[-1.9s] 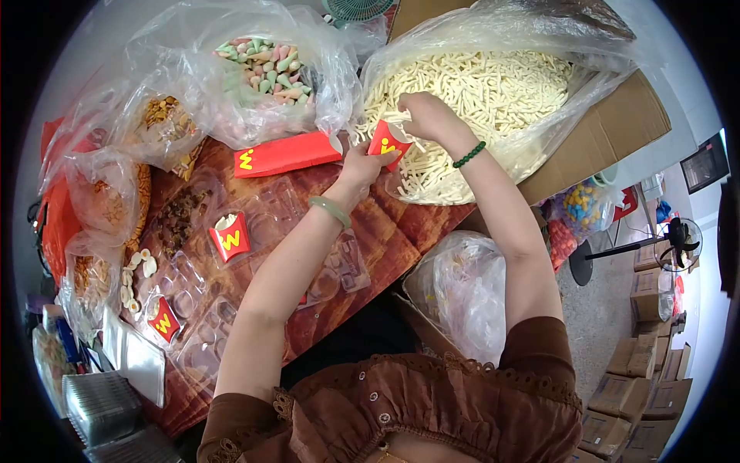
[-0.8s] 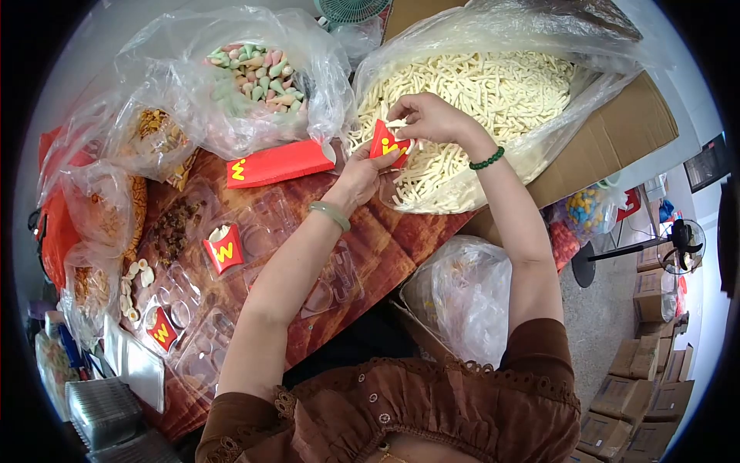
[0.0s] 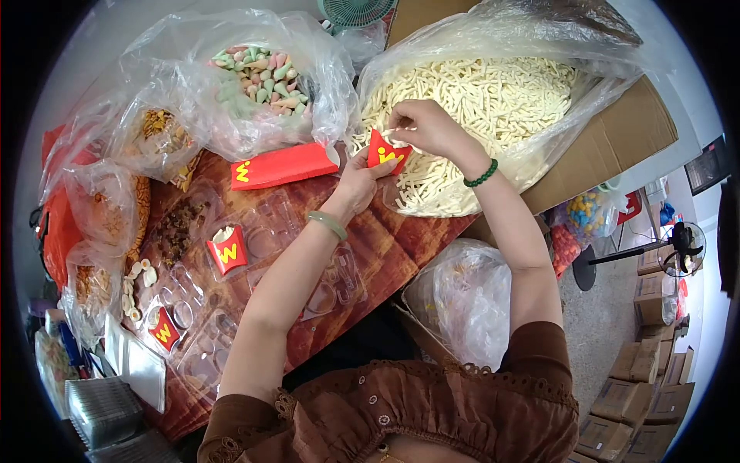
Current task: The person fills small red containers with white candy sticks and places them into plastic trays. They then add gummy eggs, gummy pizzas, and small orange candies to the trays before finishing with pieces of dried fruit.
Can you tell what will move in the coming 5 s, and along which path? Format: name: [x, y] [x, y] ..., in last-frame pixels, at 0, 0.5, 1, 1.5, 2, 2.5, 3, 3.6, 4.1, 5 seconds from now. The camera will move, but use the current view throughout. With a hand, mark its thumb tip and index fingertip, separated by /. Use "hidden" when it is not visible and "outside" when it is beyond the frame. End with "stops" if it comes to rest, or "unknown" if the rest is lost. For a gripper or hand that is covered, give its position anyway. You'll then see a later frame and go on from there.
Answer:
red fry container: [387, 154] [386, 168] [369, 171] [376, 189] [365, 193] [349, 201] [262, 245] [190, 380] [197, 376] [197, 376]
bunch of white candy sticks: [390, 133] [388, 149] [371, 153] [377, 168] [366, 173] [345, 179] [254, 220] [177, 364] [192, 359] [192, 359]
left hand: [392, 159]/[391, 148] [390, 175]/[390, 160] [371, 182]/[373, 161] [379, 200]/[377, 176] [368, 200]/[368, 177] [355, 210]/[351, 185] [281, 249]/[273, 225] [223, 393]/[163, 382] [163, 369]/[141, 359] [122, 332]/[126, 316]
right hand: [397, 135]/[395, 128] [391, 155]/[387, 149] [407, 131]/[400, 123] [383, 160]/[386, 153] [405, 139]/[407, 126] [363, 195]/[357, 187] [262, 244]/[260, 234] [188, 376]/[184, 368] [146, 311]/[144, 305] [130, 313]/[118, 315]

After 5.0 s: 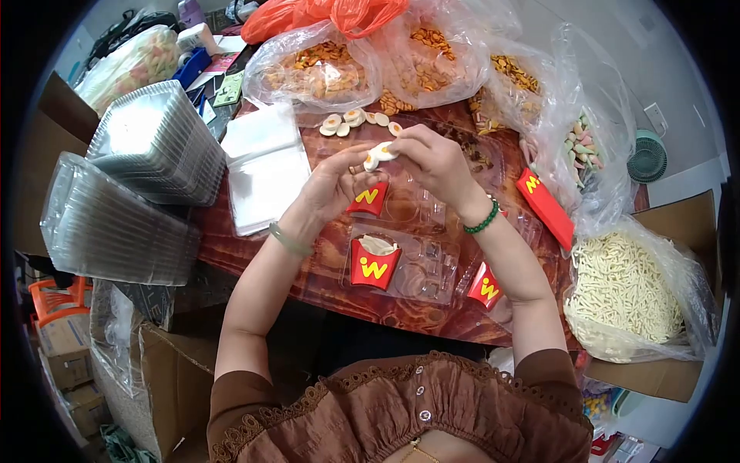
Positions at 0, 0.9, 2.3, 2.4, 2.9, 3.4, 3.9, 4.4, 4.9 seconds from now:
gummy egg: [384, 152] [396, 176] stops
gummy egg: hidden [368, 194] [427, 240] [419, 247] [414, 248] stops
gummy egg: hidden hidden hidden [390, 279] [425, 280] [521, 238] [516, 224] [511, 212] [511, 212]
gummy egg: hidden hidden hidden [382, 285] [434, 272] [477, 260] [498, 265] [526, 285] [513, 282]
left hand: [363, 152]/[377, 147] [364, 185]/[370, 181] [394, 254]/[398, 243] [395, 263]/[407, 259] [429, 258]/[448, 251] [476, 244]/[490, 253] [495, 242]/[510, 253] [502, 335]/[513, 330] [502, 330]/[509, 324]
right hand: [401, 155]/[394, 141] [403, 176]/[407, 169] [430, 235]/[427, 231] [422, 240]/[419, 235] [443, 281]/[441, 270] [530, 240]/[529, 235] [522, 229]/[522, 223] [529, 293]/[531, 289] [520, 285]/[522, 281]

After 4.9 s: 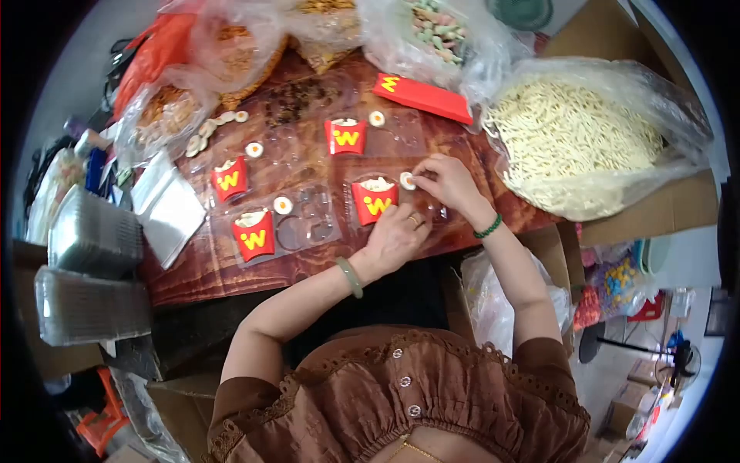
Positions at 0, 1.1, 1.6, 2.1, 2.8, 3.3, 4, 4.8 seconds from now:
handful of gummy pizza slices: hidden hidden hidden [157, 105] [191, 165] [204, 194] [210, 205] [213, 204]
left hand: [421, 235]/[426, 225] [195, 84]/[176, 87] [190, 89]/[185, 86] [141, 112]/[146, 105] [177, 148]/[189, 135] [191, 178]/[200, 169] [196, 193]/[205, 180] [199, 190]/[210, 177]
right hand: [416, 180]/[419, 175] [384, 174]/[379, 167] [380, 178]/[374, 172] [347, 182]/[343, 176] [189, 159]/[189, 147] [248, 150]/[247, 148] [248, 165]/[246, 157] [229, 155]/[230, 145]

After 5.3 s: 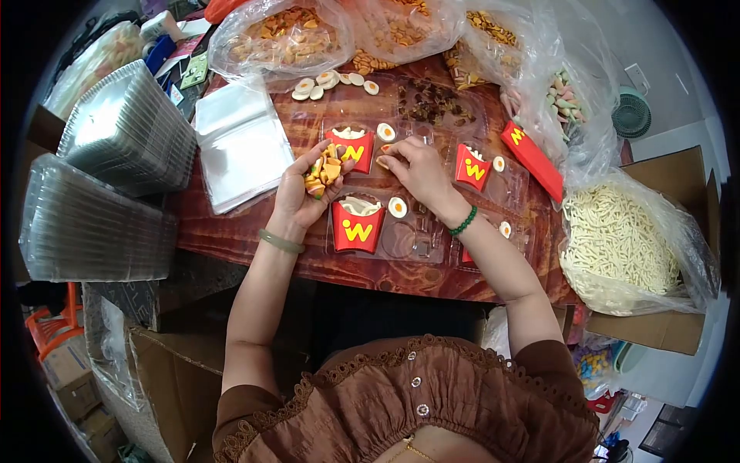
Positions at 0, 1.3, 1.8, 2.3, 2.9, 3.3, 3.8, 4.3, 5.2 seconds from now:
handful of gummy pizza slices: [325, 169] [329, 173] [323, 173] [321, 170] [323, 171] [338, 175] [329, 173] [347, 174] [337, 175]
left hand: [314, 148]/[329, 140] [320, 149]/[337, 141] [319, 146]/[331, 138] [318, 146]/[327, 140] [318, 148]/[329, 141] [337, 149]/[350, 144] [323, 148]/[337, 146] [337, 144]/[357, 140] unknown
right hand: [386, 160]/[390, 152] [386, 153]/[379, 144] [402, 148]/[395, 143] [391, 166]/[382, 156] [386, 173]/[382, 162] [366, 155]/[366, 143] [395, 171]/[396, 163] [373, 176]/[373, 166] [404, 158]/[404, 154]

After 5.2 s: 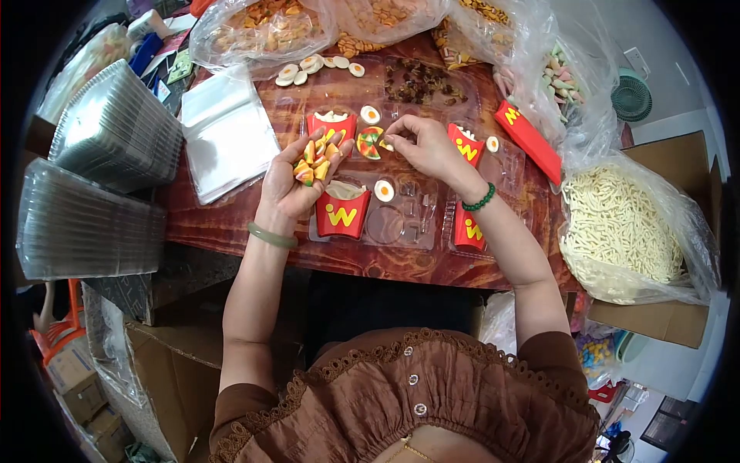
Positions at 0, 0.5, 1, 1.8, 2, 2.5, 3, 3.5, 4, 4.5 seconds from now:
handful of gummy pizza slices: [319, 158] [315, 159] [315, 159] [330, 151] [318, 150] [305, 155] [304, 155] [315, 181] [380, 208] [340, 262]
right hand: [389, 138]/[390, 135] [391, 149]/[376, 146] [394, 158]/[379, 150] [370, 160]/[372, 153] [386, 132]/[392, 124] [385, 137]/[390, 129] [380, 144]/[383, 136] [396, 155]/[397, 139] [418, 199]/[410, 179] [404, 273]/[397, 266]

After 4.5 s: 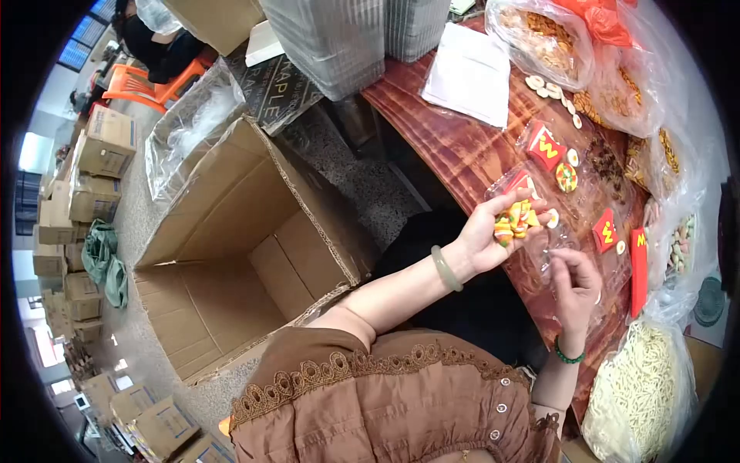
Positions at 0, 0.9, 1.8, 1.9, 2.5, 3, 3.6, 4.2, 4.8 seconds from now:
handful of gummy pizza slices: [516, 221] [486, 208] [514, 229] [516, 230] [521, 235] [521, 235] [527, 241] [518, 243] [526, 244]
gummy pizza slice: hidden hidden [577, 241] [577, 241] [567, 233] [562, 222] stops
left hand: [512, 190]/[533, 190] [483, 175]/[507, 176] [519, 203]/[538, 206] [521, 204]/[539, 207] [525, 208]/[543, 211] [527, 208]/[543, 211] [535, 216]/[548, 222] [527, 220]/[541, 224] [535, 217]/[550, 225]
right hand: [555, 263]/[553, 255] [527, 216]/[528, 207] [540, 266]/[553, 257] [548, 260]/[560, 252] [558, 228]/[563, 225] [557, 226]/[563, 225] [561, 242]/[562, 238] [551, 237]/[552, 225] [544, 247]/[549, 241]

